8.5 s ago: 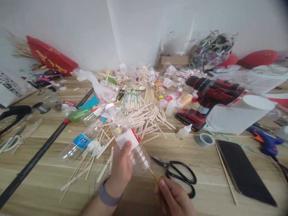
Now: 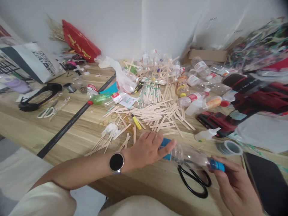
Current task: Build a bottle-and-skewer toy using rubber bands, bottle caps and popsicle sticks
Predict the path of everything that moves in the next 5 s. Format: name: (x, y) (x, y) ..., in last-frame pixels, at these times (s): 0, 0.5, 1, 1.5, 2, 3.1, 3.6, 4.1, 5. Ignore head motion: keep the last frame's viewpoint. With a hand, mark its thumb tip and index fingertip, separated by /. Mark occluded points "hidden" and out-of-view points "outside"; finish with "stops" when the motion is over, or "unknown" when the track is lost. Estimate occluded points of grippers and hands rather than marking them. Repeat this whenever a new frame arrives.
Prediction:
clear bottle with blue label: (173, 151) (172, 151) (173, 151) (166, 147) (147, 147) (139, 177) (135, 171) (145, 166) (139, 170)
blue bottle cap: (219, 166) (216, 169) (220, 170) (201, 154) (186, 141) (190, 144) stops
black scissors: (188, 173) (188, 173) (188, 173) (188, 173) (188, 173) (188, 173) (188, 173) (186, 172) (215, 186)
left hand: (158, 147)/(174, 142) (160, 146)/(176, 142) (160, 146)/(176, 142) (155, 148)/(166, 135) (151, 162)/(144, 134) (159, 170)/(158, 139) (155, 150)/(154, 136) (162, 144)/(163, 135) (159, 142)/(167, 146)

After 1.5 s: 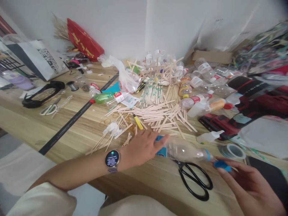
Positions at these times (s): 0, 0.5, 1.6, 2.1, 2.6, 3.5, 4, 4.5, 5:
clear bottle with blue label: (167, 148) (149, 147) (140, 177) (136, 171) (147, 166) (140, 170) (143, 173) (145, 175) (156, 174)
blue bottle cap: (203, 157) (189, 143) (192, 145) stops
black scissors: (190, 174) (190, 174) (190, 174) (190, 174) (187, 174) (217, 189) (222, 200) (209, 194) (203, 195)
left hand: (156, 149)/(168, 136) (152, 163)/(145, 135) (160, 171)/(160, 139) (156, 150)/(155, 137) (164, 145)/(164, 136) (161, 143)/(169, 147) (166, 148)/(172, 150) (173, 158)/(173, 141) (176, 167)/(175, 144)

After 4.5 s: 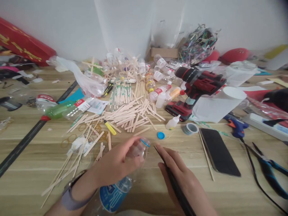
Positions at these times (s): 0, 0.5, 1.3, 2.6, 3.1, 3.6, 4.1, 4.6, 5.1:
clear bottle with blue label: (116, 190) (128, 182) (132, 180) (126, 185) (131, 181) (136, 177) (119, 197) (118, 194) (132, 175)
black scissors: (173, 180) (169, 183) (169, 190) (165, 188) (170, 189) (171, 188) (158, 183) (166, 181) (171, 181)
left hand: (142, 157)/(143, 138) (147, 164)/(145, 140) (152, 165)/(143, 158) (148, 160)/(142, 156) (149, 166)/(142, 158) (147, 165)/(143, 166) (145, 154)/(139, 159) (146, 158)/(141, 157) (147, 158)/(140, 157)
right hand: (161, 162)/(154, 144) (162, 169)/(153, 149) (168, 182)/(149, 160) (160, 175)/(146, 159) (165, 178)/(146, 165) (167, 181)/(148, 175) (159, 169)/(143, 147) (156, 167)/(144, 158) (162, 166)/(149, 163)

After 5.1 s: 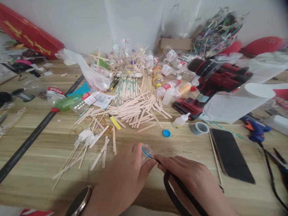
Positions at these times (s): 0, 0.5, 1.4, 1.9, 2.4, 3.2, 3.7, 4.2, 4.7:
clear bottle with blue label: (135, 171) (124, 188) (121, 179) (124, 177) (117, 188) (115, 194) (113, 196) (113, 199) (114, 200)
black scissors: (176, 182) (164, 178) (153, 160) (164, 160) (181, 154) (179, 153) (177, 153) (171, 155) (173, 157)
left hand: (152, 156)/(144, 153) (147, 148)/(142, 152) (143, 137)/(138, 144) (146, 134)/(146, 141) (149, 142)/(148, 156) (152, 146)/(150, 163) (152, 147)/(149, 164) (152, 150)/(147, 170) (153, 152)/(149, 171)
right hand: (167, 165)/(153, 160) (164, 162)/(150, 153) (153, 150)/(145, 131) (153, 145)/(146, 133) (159, 151)/(160, 158) (160, 154)/(167, 163) (160, 157)/(168, 164) (162, 158)/(166, 162) (163, 161)/(170, 166)

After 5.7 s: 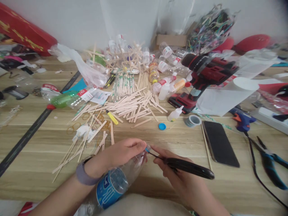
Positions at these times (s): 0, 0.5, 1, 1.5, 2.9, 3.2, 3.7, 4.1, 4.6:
black scissors: (178, 164) (179, 166) (179, 167) (182, 169) (184, 165) (186, 171) (188, 182) (187, 185) (185, 163)
left hand: (150, 142)/(148, 156) (151, 143)/(148, 156) (152, 146)/(148, 158) (150, 157)/(149, 153) unknown
right hand: (156, 158)/(147, 148) (157, 161)/(149, 149) (157, 161)/(149, 149) (160, 161)/(152, 149) (157, 164)/(157, 174) (156, 170)/(158, 178) (158, 173)/(159, 180) (156, 174)/(158, 183) (156, 159)/(154, 166)

